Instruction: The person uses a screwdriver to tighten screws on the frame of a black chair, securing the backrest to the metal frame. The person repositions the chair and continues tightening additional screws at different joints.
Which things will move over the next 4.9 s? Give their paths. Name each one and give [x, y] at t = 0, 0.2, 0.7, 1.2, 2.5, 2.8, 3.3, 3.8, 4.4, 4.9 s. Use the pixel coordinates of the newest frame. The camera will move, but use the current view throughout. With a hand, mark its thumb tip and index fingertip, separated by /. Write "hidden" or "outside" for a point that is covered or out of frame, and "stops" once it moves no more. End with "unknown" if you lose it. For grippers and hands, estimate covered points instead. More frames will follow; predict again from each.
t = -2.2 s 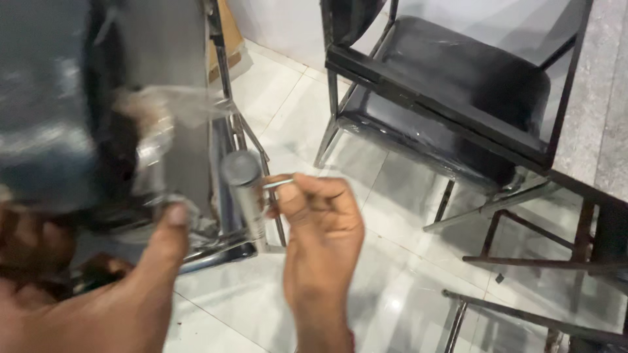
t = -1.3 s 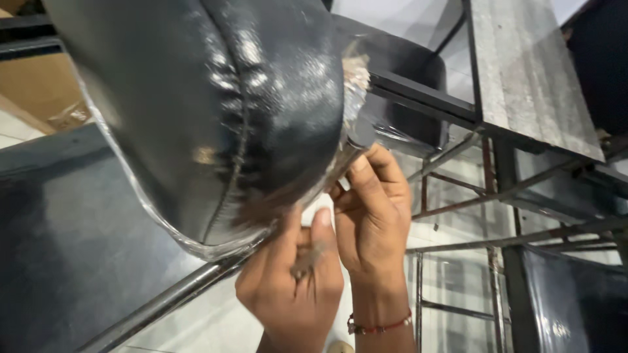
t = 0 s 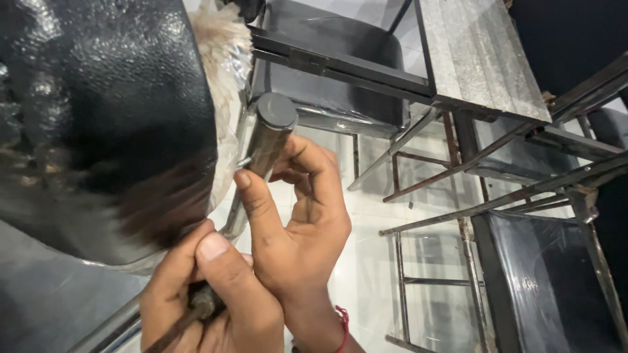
green-handled screwdriver: [186, 320] [176, 328] outside [79, 297] [106, 274] [114, 263] [119, 275] [122, 275] [113, 264] [105, 284]
black padded chair backrest: [103, 113] [100, 116] [40, 125] [29, 116] [23, 138] [35, 141] [50, 145] [50, 149] [50, 134] [38, 133]
small metal screw: [244, 162] [247, 165] [225, 184] [245, 168] [230, 177] [230, 170] [230, 168] [229, 166] [230, 166] [227, 181]
left hand: [225, 245]/[211, 230] [213, 253]/[191, 247] [183, 243]/outside [199, 188]/[70, 166] [176, 203]/[104, 201] [179, 194]/[114, 189] [188, 208]/[131, 214] [190, 214]/[134, 202] [175, 203]/[125, 192] [180, 222]/[107, 198]
right hand: [240, 173]/[272, 140] [242, 176]/[273, 144] [229, 191]/[264, 151] [235, 190]/[268, 168] [208, 217]/[232, 194] [207, 209]/[231, 187] [206, 203]/[229, 184] [203, 205]/[230, 183] [208, 207]/[229, 180] [204, 214]/[223, 196]

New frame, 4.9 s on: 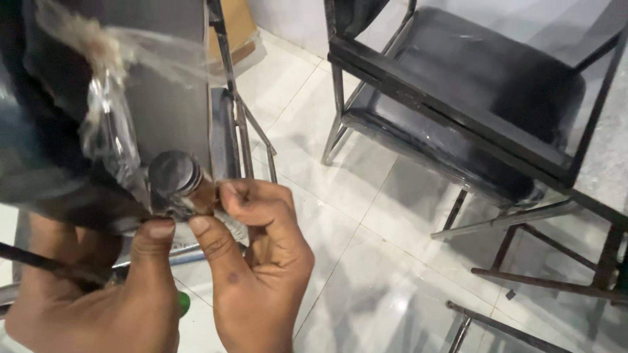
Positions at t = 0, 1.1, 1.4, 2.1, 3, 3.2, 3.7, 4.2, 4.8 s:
green-handled screwdriver: [64, 268] outside [84, 285] outside [288, 271] [290, 267] [272, 253] [270, 252] [246, 257]
black padded chair backrest: [98, 98] outside outside outside outside outside [2, 130] [4, 138] [2, 157]
small metal screw: [218, 193] hidden hidden hidden hidden [84, 235] [84, 235] [84, 235] [44, 273]
left hand: [172, 220]/[104, 178] [83, 351]/[151, 232] [122, 320]/[238, 276] unknown
right hand: [199, 219]/[222, 206] [286, 251]/[288, 228] outside/[236, 291] outside [353, 326]/[345, 268] [353, 315]/[340, 260] [348, 283]/[338, 249] [354, 281]/[340, 249] [342, 277]/[320, 241]

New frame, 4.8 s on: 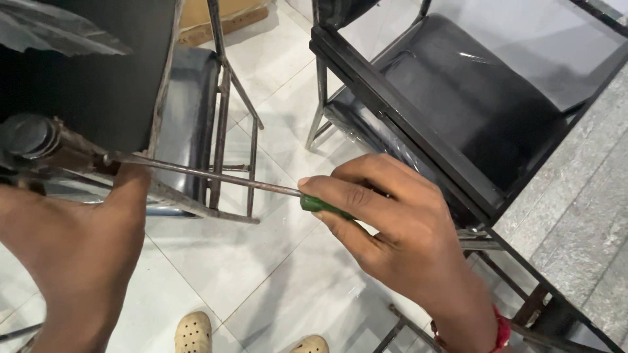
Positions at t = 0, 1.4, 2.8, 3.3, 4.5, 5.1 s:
green-handled screwdriver: [250, 183] [241, 215] [239, 210] [239, 208] [238, 214] [233, 227]
black padded chair backrest: [74, 69] outside outside [44, 54] outside outside
small metal screw: [106, 158] [95, 219] [103, 200] [99, 208] [94, 212] [90, 204]
left hand: [131, 167]/[99, 160] [132, 210]/outside [131, 198]/outside [126, 198]/outside [137, 194]/outside [129, 191]/outside
right hand: [317, 215]/[306, 181] [303, 239]/[310, 212] [298, 227]/[298, 207] [302, 225]/[309, 196] [293, 231]/[301, 214] [289, 259]/[296, 234]

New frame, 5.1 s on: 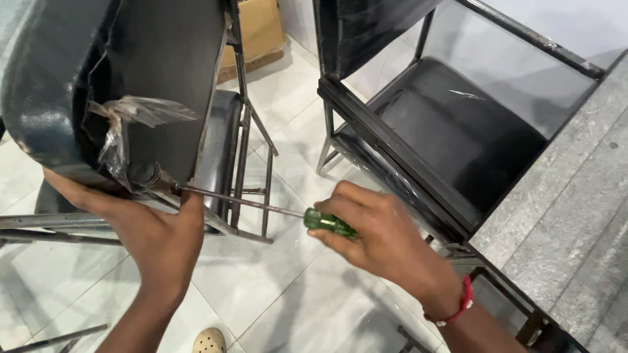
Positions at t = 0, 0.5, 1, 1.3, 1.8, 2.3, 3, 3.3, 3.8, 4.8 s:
green-handled screwdriver: [273, 209] [261, 202] [283, 220] [282, 220] [278, 220] [280, 213] [283, 202] [284, 194] [277, 209] [283, 218]
black padded chair backrest: [118, 74] [112, 82] [111, 88] [121, 84] [119, 85] [116, 86] [124, 81] [130, 78] [134, 81] [125, 79]
small metal screw: [178, 186] [183, 188] [188, 189] [188, 189] [185, 192] [188, 191] [187, 189] [188, 185] [185, 188] [184, 201]
left hand: [194, 185]/[50, 185] [192, 193]/[44, 187] [200, 195]/[49, 194] [196, 197]/[55, 186] [195, 199]/[54, 190] [195, 198]/[53, 192] [196, 197]/[59, 195] [200, 195]/[64, 195] [193, 201]/[66, 192] [199, 204]/[59, 194]
right hand: [315, 235]/[320, 216] [276, 274]/[279, 246] [314, 253]/[307, 222] [319, 254]/[311, 215] [318, 252]/[307, 215] [319, 240]/[307, 209] [324, 229]/[314, 198] [322, 213]/[321, 190] [320, 241]/[326, 215] [320, 246]/[326, 225]

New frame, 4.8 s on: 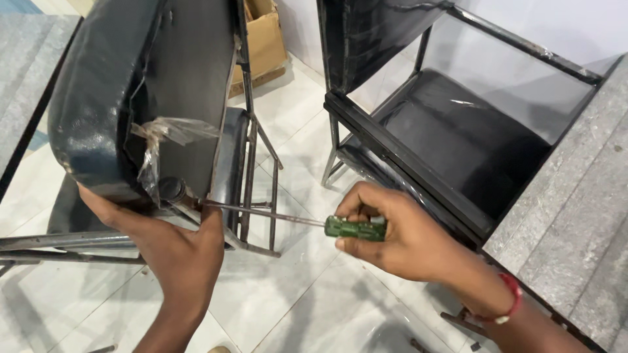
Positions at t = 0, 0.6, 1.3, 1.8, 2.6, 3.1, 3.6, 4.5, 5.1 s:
green-handled screwdriver: [296, 220] [294, 237] [299, 225] [292, 202] [288, 211] [296, 208] [299, 208] [279, 199] [271, 213]
black padded chair backrest: [145, 83] [139, 97] [137, 107] [132, 108] [133, 107] [135, 111] [146, 109] [122, 103] [139, 77]
small metal screw: [200, 202] [201, 205] [203, 207] [196, 205] [195, 203] [199, 202] [202, 200] [184, 204] hidden
left hand: [210, 207]/[78, 194] [209, 206]/[77, 200] [213, 209]/[80, 204] [206, 214]/[77, 208] [207, 213]/[83, 209] [209, 211]/[81, 212] [206, 215]/[84, 211] [194, 211]/[66, 211] [203, 210]/[77, 193]
right hand: [334, 247]/[339, 226] [329, 247]/[327, 261] [334, 250]/[345, 237] [338, 209]/[341, 202] [337, 219]/[343, 225] [334, 222]/[336, 203] [333, 230]/[349, 213] [320, 212]/[323, 196] [307, 242]/[315, 202]

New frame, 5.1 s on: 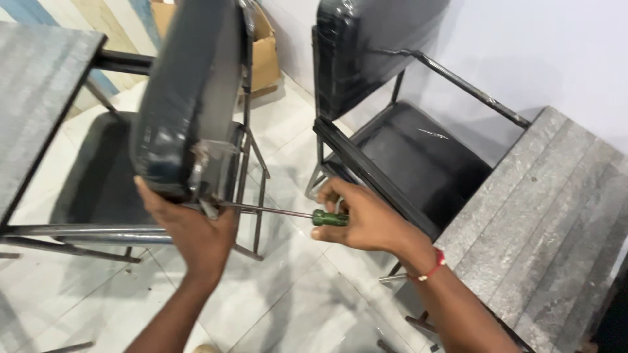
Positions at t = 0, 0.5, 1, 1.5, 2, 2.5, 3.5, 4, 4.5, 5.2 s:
green-handled screwdriver: [289, 213] [288, 210] [277, 247] [263, 262] [263, 262] [279, 259] [274, 249] [278, 269] [269, 254] [270, 266]
black padded chair backrest: [191, 93] [189, 76] [213, 97] [199, 110] [194, 112] [212, 114] [202, 114] [202, 104] stops
left hand: [225, 206]/[133, 183] [227, 202]/[150, 183] [220, 220]/[147, 193] [207, 230]/[122, 211] [204, 231]/[122, 212] [221, 232]/[143, 215] [217, 229]/[137, 210] [217, 234]/[137, 209] [215, 229]/[139, 205] [210, 239]/[144, 212]
right hand: [316, 237]/[324, 207] [314, 227]/[325, 207] [302, 270]/[299, 245] [290, 284]/[288, 261] [280, 284]/[281, 268] [300, 279]/[306, 261] [299, 264]/[306, 251] [295, 284]/[301, 285] [309, 277]/[306, 255] [300, 295]/[302, 271]

